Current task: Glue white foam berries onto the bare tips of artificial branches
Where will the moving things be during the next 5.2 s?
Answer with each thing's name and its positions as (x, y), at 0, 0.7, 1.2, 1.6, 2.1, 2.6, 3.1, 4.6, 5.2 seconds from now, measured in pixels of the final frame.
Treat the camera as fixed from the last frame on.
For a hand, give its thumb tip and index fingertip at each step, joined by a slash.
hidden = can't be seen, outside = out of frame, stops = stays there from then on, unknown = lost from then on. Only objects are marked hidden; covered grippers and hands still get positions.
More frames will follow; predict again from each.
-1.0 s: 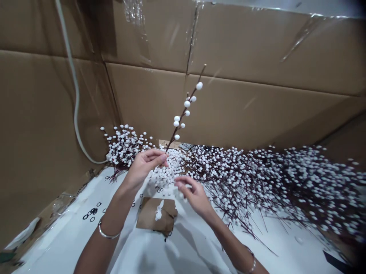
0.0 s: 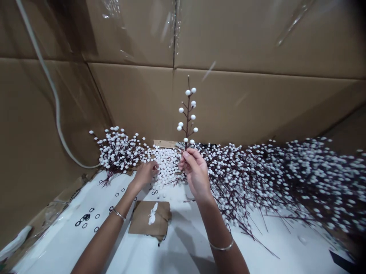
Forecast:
brown branch with white berries: (188, 124) (177, 125) (161, 131) (162, 131) (163, 132) (164, 133) (164, 133) (194, 141) (198, 142)
left hand: (158, 170)/(158, 169) (153, 152)/(155, 152) (150, 155)/(151, 154) (151, 156)/(150, 157) (153, 156)/(151, 159) (155, 158)/(152, 160) (157, 158)/(153, 160) (177, 172)/(177, 176) (162, 171)/(164, 170)
right hand: (185, 153)/(185, 152) (177, 156)/(179, 158) (163, 165)/(165, 166) (161, 165)/(164, 166) (160, 165)/(165, 167) (160, 166)/(166, 169) (162, 166)/(165, 168) (188, 150)/(188, 148) (193, 149)/(193, 147)

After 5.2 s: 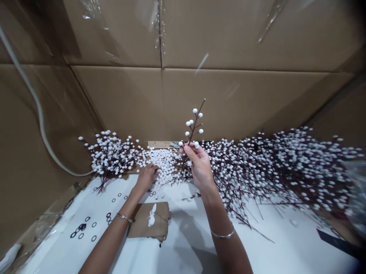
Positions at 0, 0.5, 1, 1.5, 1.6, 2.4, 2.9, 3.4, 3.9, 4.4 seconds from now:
brown branch with white berries: (190, 140) (168, 151) (165, 153) (164, 154) (164, 154) (163, 155) (163, 156) (166, 154) (173, 153) (179, 153)
white foam berry: hidden (153, 156) (150, 155) (153, 156) (154, 156) (155, 157) (155, 157) (156, 157) (164, 156) hidden
left hand: (158, 172)/(160, 171) (156, 159)/(155, 153) (151, 157)/(150, 150) (154, 158)/(151, 153) (154, 158)/(151, 153) (156, 161)/(152, 156) (157, 160)/(153, 157) (156, 161)/(150, 147) (173, 182)/(175, 185) (172, 177)/(170, 181)
right hand: (186, 147)/(186, 145) (167, 158)/(167, 156) (161, 159)/(160, 158) (161, 160)/(162, 161) (161, 161)/(162, 161) (160, 162)/(161, 160) (160, 161)/(160, 159) (162, 159)/(163, 158) (169, 154)/(165, 154) (183, 147)/(185, 142)

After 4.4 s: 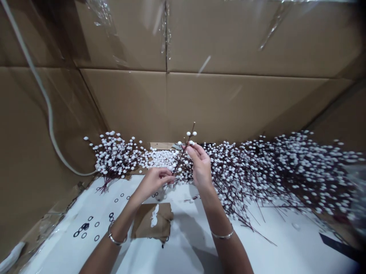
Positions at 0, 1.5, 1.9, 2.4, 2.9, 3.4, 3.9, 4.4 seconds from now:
brown branch with white berries: (183, 155) (184, 161) (177, 163) (171, 167) stops
white foam berry: hidden hidden (153, 155) (155, 155) (158, 158) stops
left hand: (176, 177)/(174, 182) (163, 171)/(165, 170) (155, 157)/(153, 152) (156, 159)/(154, 153) (160, 161)/(156, 156) (161, 162)/(156, 157) stops
right hand: (188, 149)/(189, 143) (182, 153)/(183, 152) (173, 158)/(174, 157) (166, 162)/(169, 163) stops

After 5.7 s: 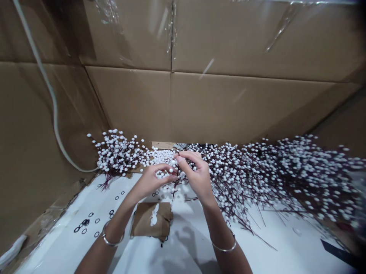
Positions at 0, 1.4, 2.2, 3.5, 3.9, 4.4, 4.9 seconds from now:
brown branch with white berries: (177, 175) (178, 180) (179, 186) (177, 188) (176, 188) (178, 185) (192, 173)
white foam berry: hidden (168, 161) (164, 158) (165, 160) (165, 161) (171, 158) (208, 149)
left hand: (173, 175)/(175, 171) (167, 165)/(167, 159) (164, 159)/(162, 156) (166, 164)/(161, 161) (166, 164)/(161, 161) (142, 155)/(147, 152) (177, 200)/(178, 187)
right hand: (181, 158)/(177, 158) (177, 158)/(173, 165) (171, 165)/(172, 173) (170, 167)/(170, 173) (170, 168)/(168, 173) (176, 165)/(172, 169) (206, 156)/(200, 162)

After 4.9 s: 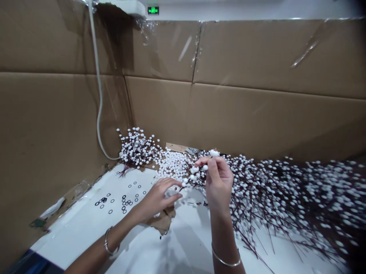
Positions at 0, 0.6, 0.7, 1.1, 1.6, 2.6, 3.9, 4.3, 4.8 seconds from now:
brown branch with white berries: (196, 172) (188, 153) (185, 151) (175, 143) (167, 139) (143, 148) hidden hidden hidden
white foam berry: (213, 153) (197, 128) (192, 126) (179, 116) (183, 119) (155, 132) hidden hidden hidden
left hand: (180, 196)/(183, 186) (180, 180)/(181, 189) (179, 177)/(179, 186) (170, 170)/(171, 175) (130, 161)/(135, 161) (125, 171)/(123, 169) (122, 171)/(123, 167) (124, 171)/(125, 171) (126, 170)/(126, 170)
right hand: (210, 159)/(204, 163) (205, 155)/(207, 145) (199, 157)/(199, 149) (170, 171)/(168, 171) (152, 155)/(153, 157) (131, 158)/(134, 160) (131, 158)/(132, 161) (130, 159)/(133, 161) (128, 164)/(129, 165)

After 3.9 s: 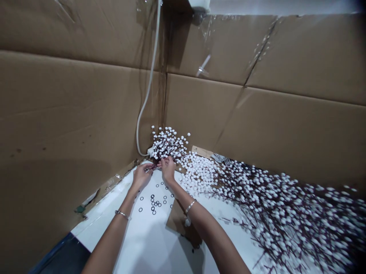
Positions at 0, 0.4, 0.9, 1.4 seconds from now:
right hand: (162, 158)/(163, 160) (161, 158)/(163, 160) (158, 163)/(159, 164) (163, 171)/(165, 170)

